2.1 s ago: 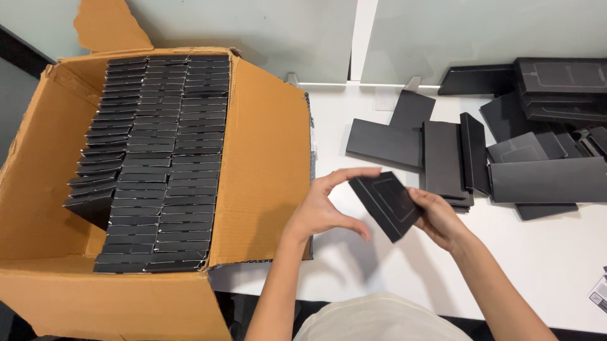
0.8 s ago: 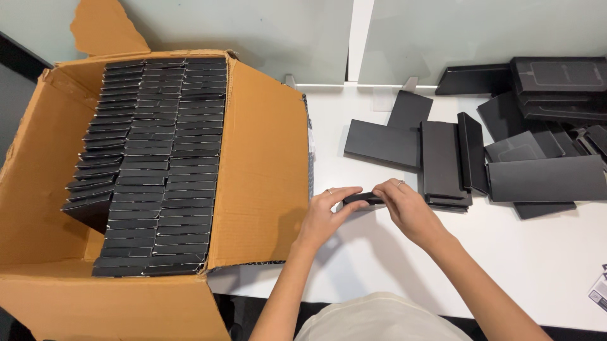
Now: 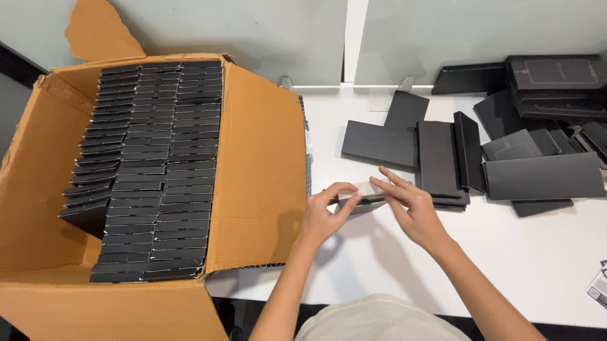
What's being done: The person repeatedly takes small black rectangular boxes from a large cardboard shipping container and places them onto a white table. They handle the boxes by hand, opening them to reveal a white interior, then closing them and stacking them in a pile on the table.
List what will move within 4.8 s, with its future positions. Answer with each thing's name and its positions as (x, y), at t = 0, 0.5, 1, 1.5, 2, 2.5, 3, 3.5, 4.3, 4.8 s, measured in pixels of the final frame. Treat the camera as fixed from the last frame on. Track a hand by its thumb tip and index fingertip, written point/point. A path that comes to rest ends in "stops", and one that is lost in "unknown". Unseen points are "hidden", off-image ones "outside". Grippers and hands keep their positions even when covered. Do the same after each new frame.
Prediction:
left hand: (358, 195)/(355, 189) (335, 194)/(349, 188) (335, 195)/(348, 190) (333, 192)/(346, 189) (333, 192)/(346, 189) (329, 197)/(346, 189) (338, 195)/(347, 187) (336, 191)/(333, 177) (347, 188)/(349, 181) (351, 184)/(351, 177)
right hand: (388, 196)/(375, 180) (391, 191)/(387, 177) (390, 207)/(365, 201) (392, 201)/(367, 201) (387, 201)/(373, 211) (388, 200)/(364, 199) (390, 196)/(374, 193) (385, 192)/(384, 183) (387, 193)/(386, 184) (381, 202)/(393, 197)

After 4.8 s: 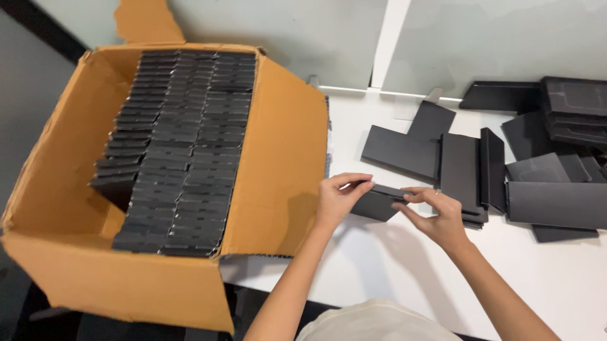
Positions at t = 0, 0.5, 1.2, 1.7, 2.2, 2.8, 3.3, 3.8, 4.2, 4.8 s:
slim black rectangular box: (378, 201) (350, 182) (43, 187) (105, 178) (108, 189) stops
slim black rectangular box: (459, 170) (459, 170) (459, 170) (459, 170) (459, 170) (452, 172) (411, 186) (382, 200) (375, 195) (384, 189)
left hand: (369, 184)/(370, 177) (381, 219)/(329, 180) (108, 179)/(27, 169) (118, 169)/(103, 171) (112, 156)/(75, 149) (349, 183)/(338, 159) (373, 215)/(369, 167) (400, 238)/(379, 170) (385, 228)/(358, 174) (373, 194)/(376, 185)
right hand: (398, 204)/(410, 201) (373, 204)/(384, 204) (259, 188)/(258, 163) (262, 183)/(262, 163) (315, 187)/(320, 166) (422, 203)/(459, 185) (405, 216)/(439, 167) (383, 213)/(403, 165) (389, 206)/(385, 190) (403, 196)/(399, 184)

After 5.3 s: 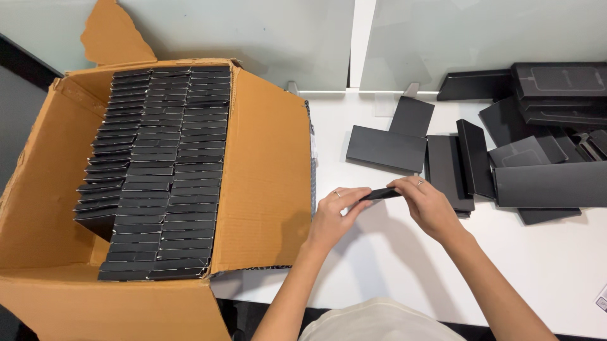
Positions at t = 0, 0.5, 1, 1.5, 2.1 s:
left hand: (368, 202)/(367, 190) (357, 188)/(355, 173) (373, 196)/(369, 171) (352, 190)/(365, 164) (353, 188)/(364, 164)
right hand: (401, 192)/(393, 183) (393, 198)/(399, 180) (412, 186)/(402, 175) (411, 187)/(402, 186) (410, 193)/(389, 202)

